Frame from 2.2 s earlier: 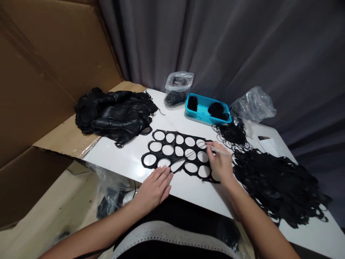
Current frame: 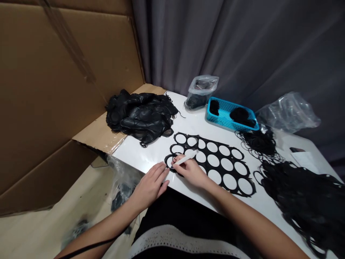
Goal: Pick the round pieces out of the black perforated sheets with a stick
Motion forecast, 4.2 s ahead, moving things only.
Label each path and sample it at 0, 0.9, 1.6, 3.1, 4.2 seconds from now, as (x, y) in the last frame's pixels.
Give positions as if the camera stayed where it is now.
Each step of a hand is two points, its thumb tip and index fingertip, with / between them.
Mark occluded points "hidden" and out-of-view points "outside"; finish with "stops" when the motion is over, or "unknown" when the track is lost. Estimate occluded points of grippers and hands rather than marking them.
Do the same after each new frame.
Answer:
white stick tool: (185, 158) (230, 134) (299, 139) (264, 168) (254, 149)
black perforated sheet: (208, 162) (208, 162) (204, 154) (200, 155) (200, 155)
left hand: (168, 180)/(171, 170) (165, 177)/(170, 170) (182, 136)/(185, 131) (228, 176)/(240, 166) (233, 168)/(235, 156)
right hand: (174, 163)/(178, 168) (212, 132)/(212, 137) (273, 139)/(279, 142) (248, 164)/(247, 167) (243, 148)/(240, 151)

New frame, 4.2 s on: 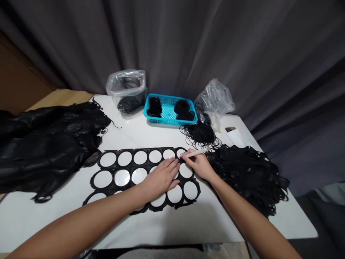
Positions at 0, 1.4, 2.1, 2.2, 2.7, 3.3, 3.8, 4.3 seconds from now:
white stick tool: (194, 153) (211, 145) (179, 156) (179, 156) (180, 157) (185, 159) (189, 161) (185, 175)
bunch of thin black rings: hidden (192, 148) hidden hidden hidden hidden (172, 163) (170, 174)
left hand: (180, 181)/(180, 165) (166, 175)/(168, 163) (164, 181)/(166, 165) (164, 181)/(166, 165) (164, 180)/(167, 165) (163, 181)/(166, 165) (163, 194)/(167, 182) (161, 201)/(169, 185)
right hand: (183, 156)/(183, 159) (195, 142)/(201, 144) (169, 160)/(172, 164) (169, 160)/(172, 164) (169, 160)/(171, 164) (180, 154)/(175, 155) (177, 165)/(179, 168) (171, 179)/(174, 183)

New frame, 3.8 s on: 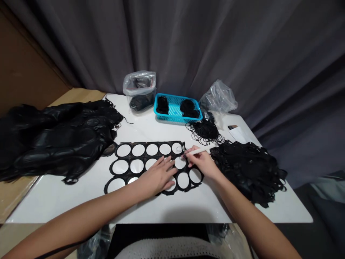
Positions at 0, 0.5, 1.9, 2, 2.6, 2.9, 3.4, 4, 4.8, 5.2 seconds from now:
white stick tool: (197, 151) (193, 163) (226, 170) (221, 176) (210, 189) (253, 165) (242, 169) (223, 175) (198, 194) (237, 166)
bunch of thin black rings: (182, 153) (180, 163) (206, 173) (205, 173) (200, 176) (206, 173) (215, 168) (202, 179) (188, 181) (186, 181)
left hand: (173, 180)/(177, 170) (172, 186)/(179, 173) (185, 192)/(193, 179) (185, 196)/(194, 181) (186, 198)/(195, 184) (186, 200)/(196, 186) (180, 191)/(186, 181) (176, 201)/(183, 187) (175, 203)/(183, 191) (173, 203)/(181, 192)
right hand: (186, 154)/(188, 157) (181, 167)/(184, 171) (210, 171)/(212, 175) (203, 176)/(203, 179) (200, 185)/(197, 187) (231, 160)/(228, 161) (221, 167)/(224, 171) (206, 175)/(209, 179) (186, 192)/(184, 196) (224, 162)/(223, 166)

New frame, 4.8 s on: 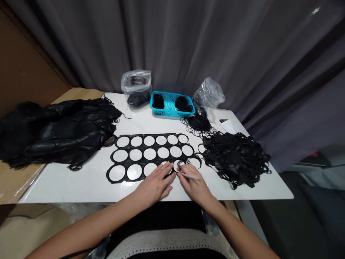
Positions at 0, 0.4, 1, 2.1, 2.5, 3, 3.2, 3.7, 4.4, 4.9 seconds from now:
white stick tool: (189, 176) (223, 150) (187, 157) (207, 148) (185, 149) (201, 141) (178, 148) (175, 153) (187, 128) (171, 141)
bunch of thin black rings: (181, 165) (178, 165) (174, 165) (190, 151) (177, 157) (186, 141) (166, 152) (170, 144) (174, 135) (162, 142)
left hand: (170, 185)/(176, 174) (168, 186)/(175, 176) (158, 188)/(163, 178) (154, 191)/(162, 181) (160, 178)/(164, 165) (161, 179)/(164, 164) (160, 179)/(162, 162) (159, 180)/(161, 163) (160, 173)/(161, 159) (159, 164)/(161, 149)
right hand: (179, 175)/(178, 178) (213, 148)/(212, 152) (175, 162)/(179, 164) (191, 148)/(192, 152) (179, 154)/(180, 155) (187, 140)/(189, 142) (167, 151)/(169, 154) (164, 157)/(164, 161) (175, 133)/(178, 137) (163, 144)/(165, 148)

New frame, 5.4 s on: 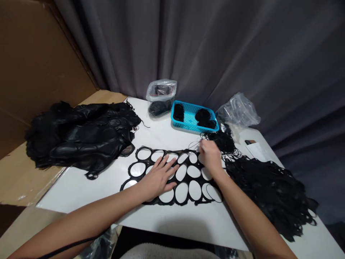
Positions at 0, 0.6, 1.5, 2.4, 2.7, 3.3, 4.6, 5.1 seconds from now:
white stick tool: (196, 152) (200, 142) (181, 157) (200, 134) (181, 141) (164, 154) (152, 153) (176, 126)
bunch of thin black rings: (195, 145) (183, 148) hidden (187, 141) (167, 147) hidden (140, 156) (166, 131)
left hand: (175, 184)/(179, 167) (165, 178)/(167, 165) (163, 180)/(167, 165) (161, 179)/(165, 164) (152, 177)/(153, 165) (151, 180)/(153, 166) (143, 179)/(145, 167) (141, 178)/(145, 168)
right hand: (201, 148)/(198, 151) (183, 145)/(189, 146) (169, 162)/(172, 165) (187, 136)/(191, 138) (166, 144)/(170, 146) (154, 161)/(159, 165) (142, 160)/(148, 162) (165, 131)/(167, 133)

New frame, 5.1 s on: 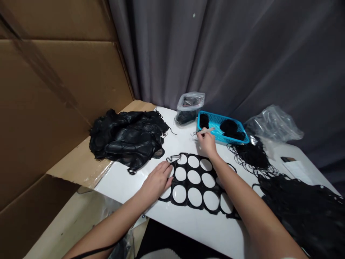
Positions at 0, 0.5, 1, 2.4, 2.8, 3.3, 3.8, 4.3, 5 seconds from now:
white stick tool: (206, 132) (197, 144) (196, 156) (194, 145) (200, 157) (194, 173) (190, 174) (213, 156) (200, 184)
black perforated sheet: (201, 181) (203, 186) (204, 188) (203, 184) (208, 184) (208, 184) (208, 184) (204, 182) (205, 182)
bunch of thin black rings: (195, 135) (183, 152) (183, 163) (187, 143) (187, 169) (182, 173) (190, 167) (199, 161) (194, 173)
left hand: (172, 176)/(176, 168) (168, 170)/(171, 159) (182, 161)/(185, 146) (168, 198)/(172, 187) (178, 196)/(182, 188) (179, 196)/(182, 183) (179, 197)/(183, 184) (191, 196)/(195, 182) (191, 196)/(194, 183)
right hand: (194, 136)/(197, 138) (182, 148)/(186, 149) (187, 165)/(189, 164) (190, 146)/(189, 150) (188, 162)/(193, 164) (183, 177)/(187, 182) (190, 168)/(186, 171) (200, 162)/(204, 163) (196, 183)/(197, 188)

